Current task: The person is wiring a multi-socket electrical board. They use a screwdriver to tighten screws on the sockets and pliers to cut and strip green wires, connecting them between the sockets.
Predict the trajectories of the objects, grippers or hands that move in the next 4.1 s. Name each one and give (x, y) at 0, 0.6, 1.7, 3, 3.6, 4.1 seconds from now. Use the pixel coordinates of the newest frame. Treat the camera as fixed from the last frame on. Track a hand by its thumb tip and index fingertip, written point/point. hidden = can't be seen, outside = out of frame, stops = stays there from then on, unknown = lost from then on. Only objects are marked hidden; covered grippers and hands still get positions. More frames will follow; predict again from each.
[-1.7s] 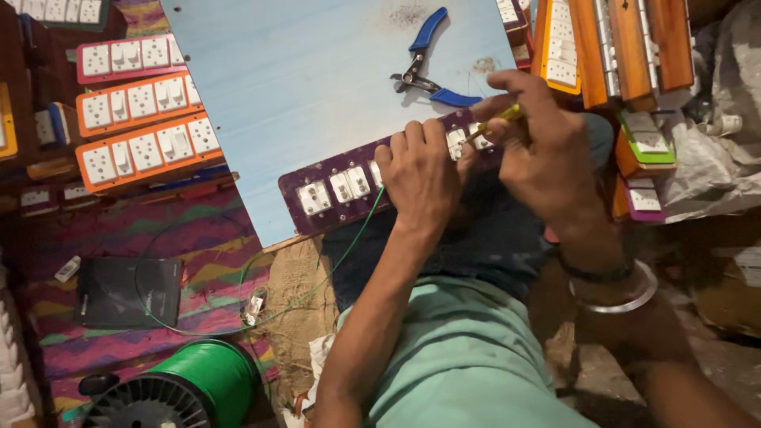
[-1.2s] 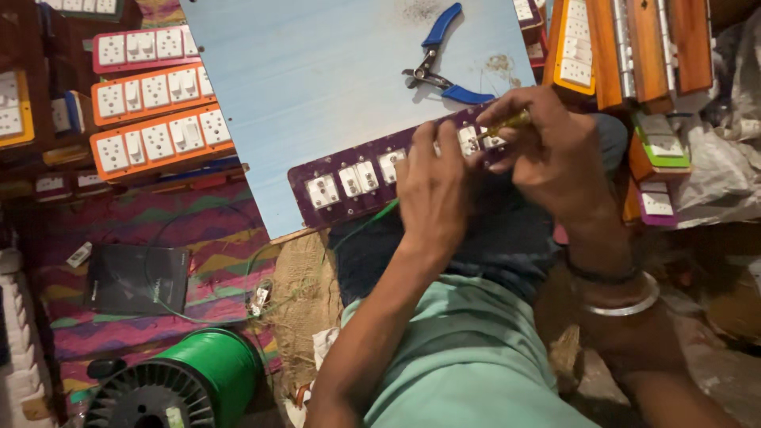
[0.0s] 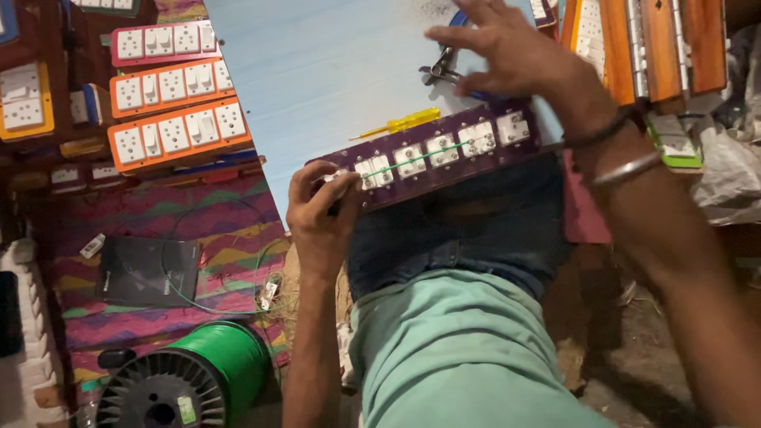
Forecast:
blue-handled pliers: (447, 64) (473, 31) (418, 233) (487, 199) (520, 212) (522, 187)
long green wire: (266, 252) (256, 253) (264, 250) (284, 244) (257, 271) (278, 270)
short green wire piece: hidden hidden (423, 159) (430, 156) (459, 133) (505, 128)
left hand: (358, 184)/(353, 176) (362, 183)/(354, 175) (346, 195)/(346, 188) (372, 181)/(378, 159) (458, 111)/(458, 105) (492, 150)/(496, 122)
right hand: (449, 91)/(431, 35) (488, 60)/outside (411, 250)/(400, 196) (467, 217)/(474, 169) (504, 224)/(514, 173) (513, 202)/(522, 146)

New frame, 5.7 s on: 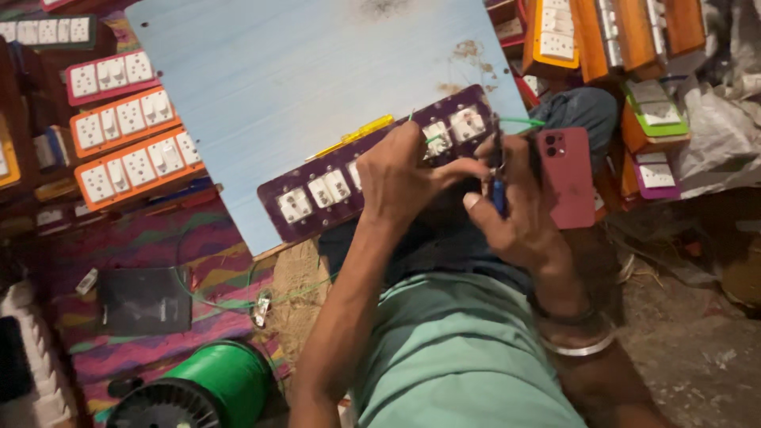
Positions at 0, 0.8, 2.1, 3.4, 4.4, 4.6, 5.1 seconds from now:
blue-handled pliers: (497, 178) (400, 53) stops
long green wire: (226, 304) (214, 313) (304, 279) (316, 260) (311, 266) (311, 256) (324, 256)
short green wire piece: (438, 140) (407, 142) (430, 160) (415, 158) (405, 157) (411, 152) (410, 172)
left hand: (479, 157)/(414, 151) (402, 127)/(406, 111) (461, 196)/(477, 180) (428, 187)/(433, 178) (422, 197)/(442, 180) (430, 195)/(436, 185) (436, 195)/(441, 181)
right hand: (474, 199)/(487, 153) (441, 87)/(402, 38) (497, 185)/(518, 181) (462, 207)/(479, 177) (466, 199)/(465, 187) (472, 189)/(472, 184) (476, 182)/(479, 194)

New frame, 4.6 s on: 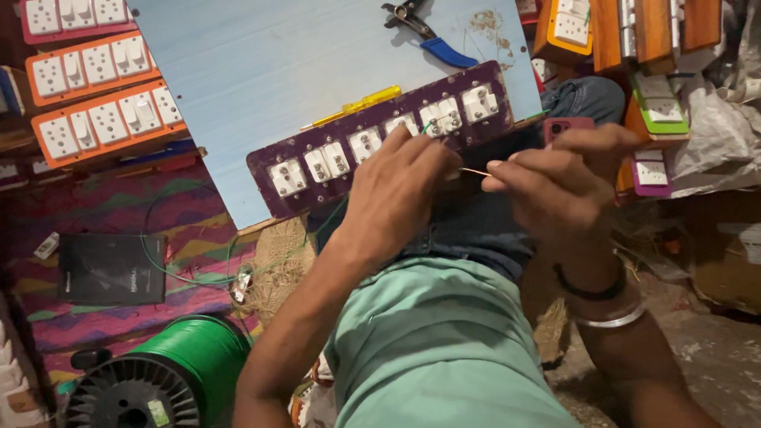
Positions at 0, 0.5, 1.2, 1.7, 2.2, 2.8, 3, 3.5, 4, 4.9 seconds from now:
long green wire: (312, 235) (324, 236) (321, 237) (312, 233) (351, 246) (306, 263) (299, 264) (321, 236) (320, 235) (329, 235)
short green wire piece: (426, 131) (421, 153) (421, 142) (419, 150) (474, 163) (477, 161) (459, 168) (423, 146) (421, 138) (423, 146)
left hand: (440, 179)/(449, 168) (445, 179)/(452, 164) (439, 176)/(447, 164) (449, 182)/(459, 159) (507, 205)/(518, 197) (455, 169)/(469, 156) (428, 165)/(443, 159) (448, 181)/(462, 160) (448, 187)/(467, 163) (444, 184)/(457, 165)
right hand: (487, 176)/(490, 169) (489, 169)/(490, 182) (483, 180)/(488, 174) (491, 163)/(503, 186) (547, 197)/(553, 210) (548, 168)/(545, 183) (478, 189)/(507, 156) (499, 166)/(499, 170) (493, 194)/(515, 169) (492, 172)/(496, 183)

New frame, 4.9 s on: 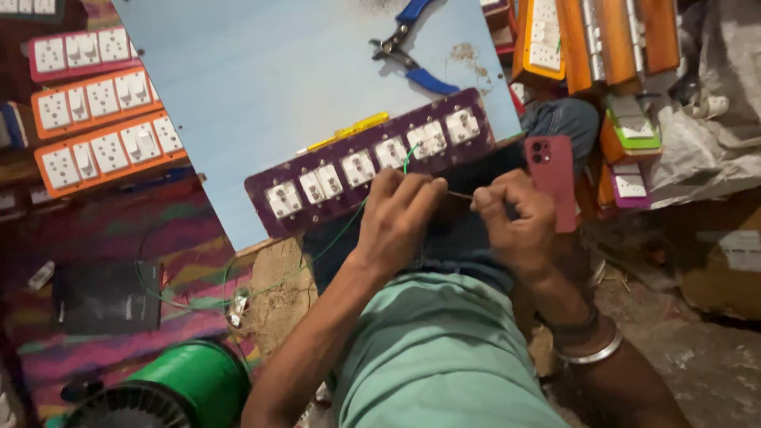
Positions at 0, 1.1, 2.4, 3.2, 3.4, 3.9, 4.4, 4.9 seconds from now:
yellow screwdriver: (350, 131) (350, 131) (365, 151) (344, 167) (332, 168) (337, 176) (377, 149) (425, 115)
long green wire: (321, 252) (230, 268) (257, 286) (258, 284) (252, 285) (259, 283) (252, 285) (241, 247)
short green wire piece: (408, 164) (429, 208) stops
left hand: (430, 200)/(442, 181) (328, 208)/(327, 177) (342, 161)/(320, 166) (343, 168)/(324, 163) (341, 167)/(325, 160) (345, 173)/(325, 165) (333, 192)/(318, 177) (337, 190)/(311, 178)
right hand: (475, 188)/(479, 197) (403, 73)/(404, 68) (356, 169)/(379, 127) (332, 198)/(328, 155) (343, 195)/(295, 171) (338, 203)/(296, 182) (356, 213)/(322, 195) (338, 217)/(292, 195)

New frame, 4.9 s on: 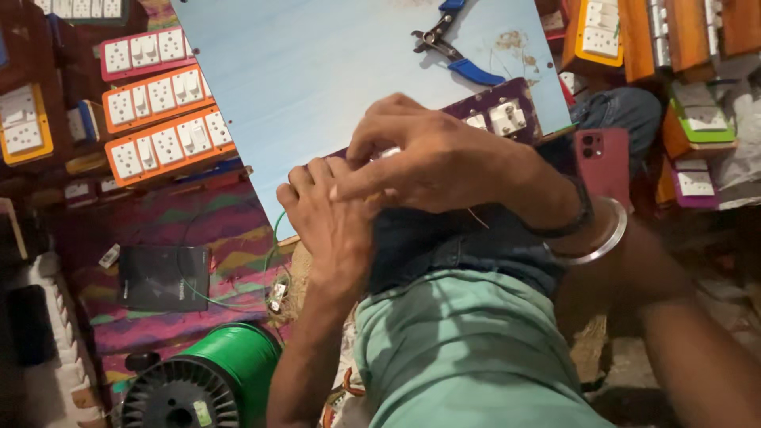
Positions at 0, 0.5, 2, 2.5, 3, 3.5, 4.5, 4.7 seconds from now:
yellow screwdriver: (461, 115) (528, 73) hidden hidden hidden hidden (448, 153) (449, 149)
long green wire: (276, 235) (275, 229) (252, 252) stops
short green wire piece: (477, 218) (477, 218) (398, 166) (394, 158) (387, 156) (389, 156) (394, 154) (395, 153)
left hand: (369, 185)/(344, 172) (359, 161)/(341, 168) (330, 169)/(323, 172) (354, 178)/(334, 163) (369, 184)/(351, 158) (369, 176)/(354, 157) stops
right hand: (368, 215)/(324, 192) (463, 105)/(478, 60) (415, 167)/(416, 161) (410, 158)/(404, 149) (426, 149)/(402, 146) (428, 150)/(402, 145) (426, 134)/(425, 143) (419, 141)/(430, 141)

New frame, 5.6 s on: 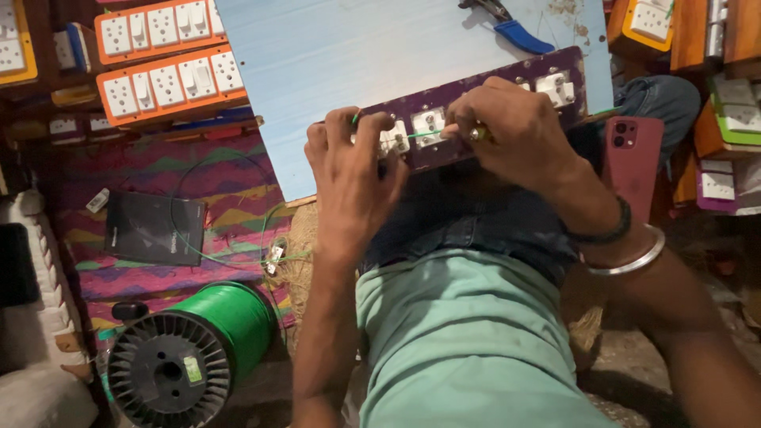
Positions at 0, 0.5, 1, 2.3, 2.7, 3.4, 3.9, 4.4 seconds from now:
yellow screwdriver: (478, 134) (467, 107) (441, 124) (417, 128) (410, 134) (380, 131) (387, 143) hidden
long green wire: (271, 214) (306, 213) (306, 215) (306, 214) (306, 216) stops
left hand: (396, 153)/(389, 124) (407, 140)/(403, 133) (407, 134)/(401, 129) (404, 133)/(401, 127) (404, 136)/(399, 125) (405, 140)/(397, 127) (406, 158)/(398, 133) (400, 157)/(393, 131)
right hand: (439, 128)/(465, 124) (449, 124)/(442, 91) (449, 125)/(464, 98) (455, 130)/(423, 28) (450, 133)/(393, 58) (381, 155)/(327, 106) (394, 164)/(345, 87) (376, 157)/(322, 104)

